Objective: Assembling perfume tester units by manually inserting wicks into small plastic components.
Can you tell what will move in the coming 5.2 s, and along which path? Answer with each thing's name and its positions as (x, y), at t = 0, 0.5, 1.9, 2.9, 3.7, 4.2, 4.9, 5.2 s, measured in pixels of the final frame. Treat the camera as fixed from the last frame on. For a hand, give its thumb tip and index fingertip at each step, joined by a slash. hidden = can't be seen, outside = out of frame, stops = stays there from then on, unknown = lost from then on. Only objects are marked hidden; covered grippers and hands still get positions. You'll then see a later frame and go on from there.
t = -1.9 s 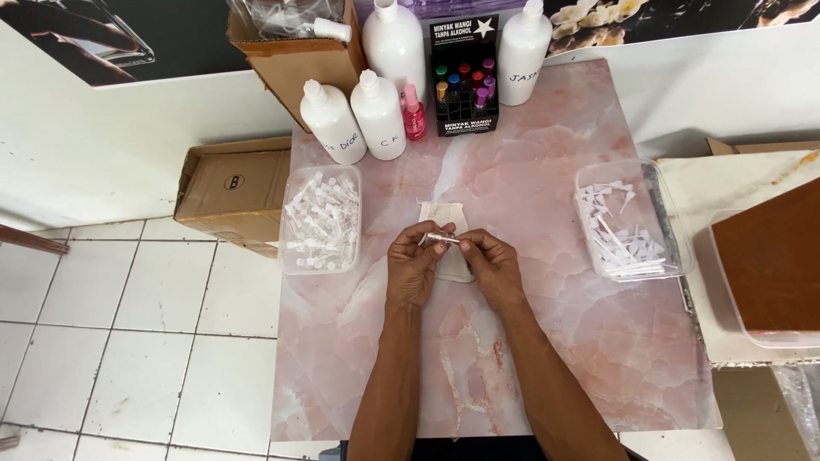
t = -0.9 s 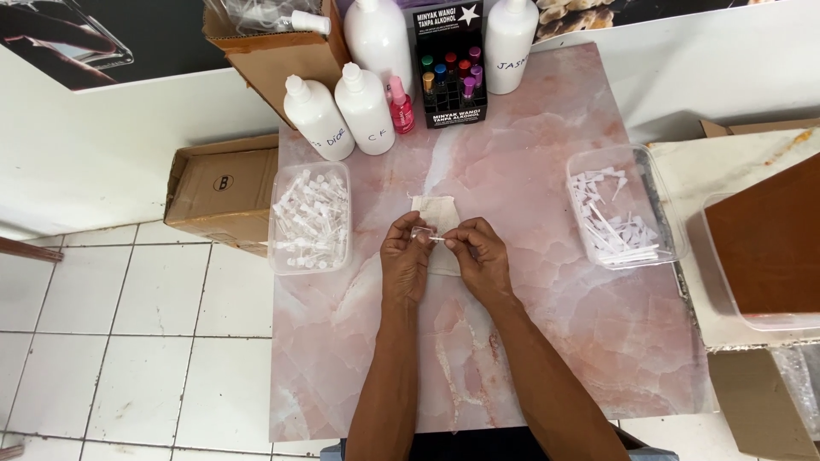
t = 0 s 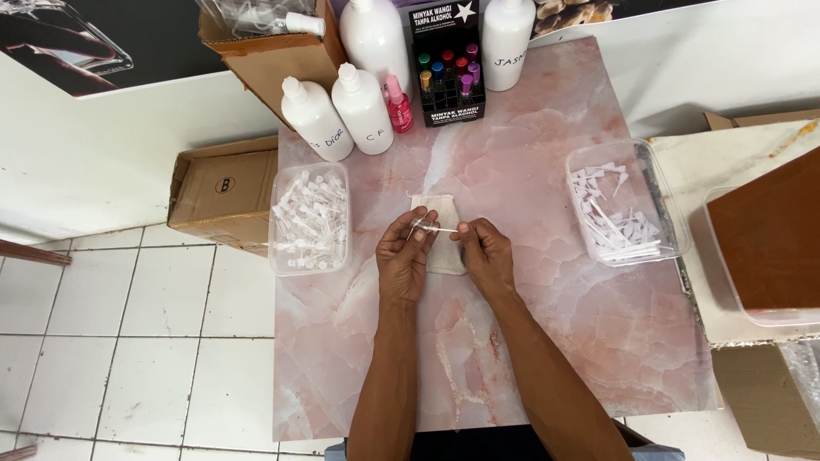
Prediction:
right hand: (464, 223)/(452, 239) (447, 235)/(444, 233) (443, 237)/(437, 239) (447, 238)/(440, 239) (447, 236)/(443, 237) (450, 236)/(442, 243) (439, 249)/(437, 248) (446, 240)/(440, 246)

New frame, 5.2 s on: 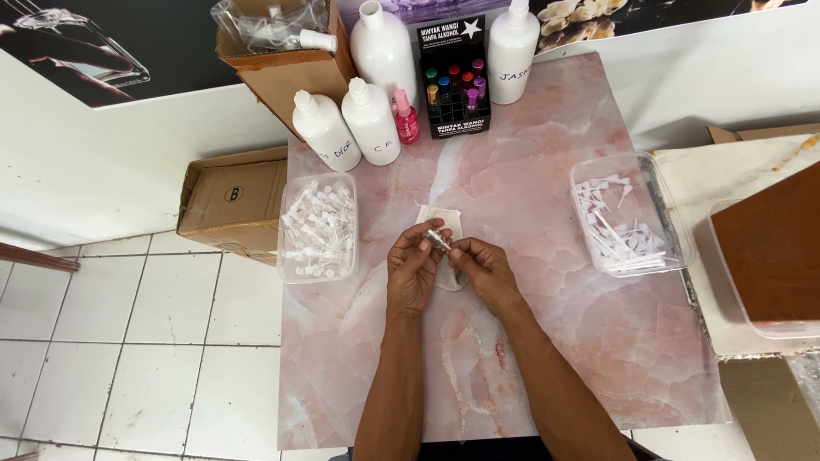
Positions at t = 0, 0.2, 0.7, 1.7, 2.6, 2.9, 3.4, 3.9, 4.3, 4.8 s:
left hand: (427, 241)/(428, 226) (432, 245)/(424, 231) (433, 248)/(422, 235) (432, 245)/(422, 233) (432, 239)/(429, 230) (434, 242)/(422, 227) (419, 239)/(417, 220) (428, 243)/(411, 219) (424, 240)/(417, 220) (436, 243)/(418, 216)

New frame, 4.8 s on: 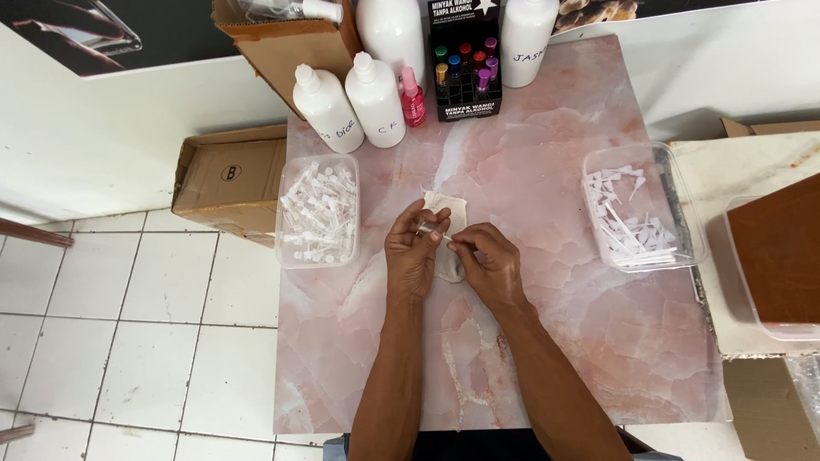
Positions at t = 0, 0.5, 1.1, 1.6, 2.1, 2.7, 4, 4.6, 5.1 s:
white plastic wick stick: (442, 236) (443, 230) (443, 229) (446, 227) (443, 226) (455, 221) (509, 213) stops
small clear tester vial: (424, 228) (428, 226) (427, 223) (425, 224) (423, 222) (420, 218) (433, 239) (441, 246) (446, 232)
cream cloth pouch: (447, 234) (447, 234) (447, 234) (447, 234) (447, 234) (447, 234) (454, 229) (458, 227) (464, 221)
left hand: (441, 231)/(424, 202) (443, 231)/(433, 212) (440, 226)/(431, 211) (444, 226)/(432, 211) (433, 220)/(424, 207) (412, 214)/(406, 206) (450, 236)/(443, 222) (469, 249)/(458, 232) (458, 240)/(449, 217)
right hand: (451, 239)/(450, 237) (465, 232)/(456, 233) (446, 242)/(452, 238) (449, 238)/(455, 230) (462, 234)/(455, 239) (474, 226)/(468, 231) (452, 242)/(456, 237) (461, 245)/(461, 222) (469, 245)/(467, 211)

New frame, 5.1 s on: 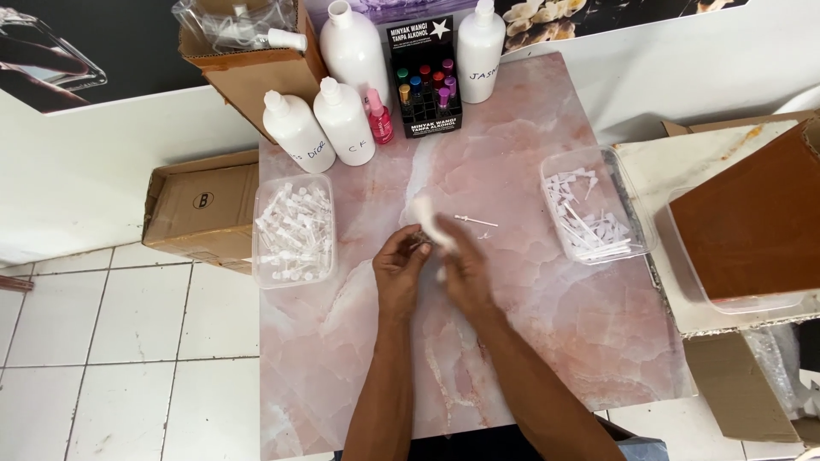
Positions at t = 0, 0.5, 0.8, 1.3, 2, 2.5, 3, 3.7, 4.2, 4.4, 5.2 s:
small clear tester vial: (418, 241) (382, 238) (389, 241) (412, 244) hidden hidden hidden hidden hidden hidden (425, 249)
cream cloth pouch: (433, 228) (416, 257) (416, 257) (432, 244) (430, 242) (435, 240) (429, 246) stops
left hand: (430, 247)/(420, 226) (396, 236)/(380, 220) (406, 237)/(393, 220) (412, 244)/(411, 225) (447, 256)/(451, 240) (448, 259)/(441, 234) (556, 215)/(558, 210) (581, 220)/(582, 208) (554, 180)/(546, 159) (495, 191)/(490, 176) (420, 243)/(418, 235)
right hand: (441, 250)/(435, 219) (436, 244)/(434, 241) (418, 261)/(413, 253) (430, 254)/(442, 250) (455, 246)/(450, 240) (459, 240)/(456, 238) (572, 205)/(570, 200) (591, 190)/(592, 195) (563, 180)/(560, 157) (494, 193)/(485, 186) (429, 258)/(427, 244)

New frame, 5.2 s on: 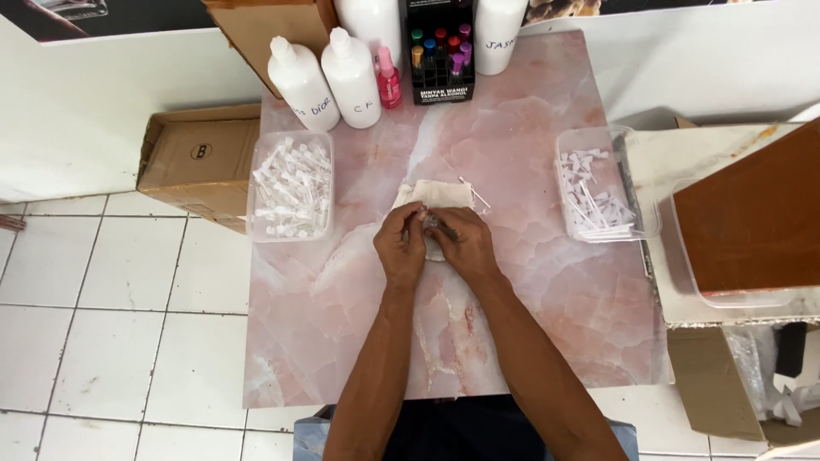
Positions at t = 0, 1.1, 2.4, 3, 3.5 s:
left hand: (420, 212)/(419, 203) (422, 218)/(423, 212) (433, 221)/(436, 214) stops

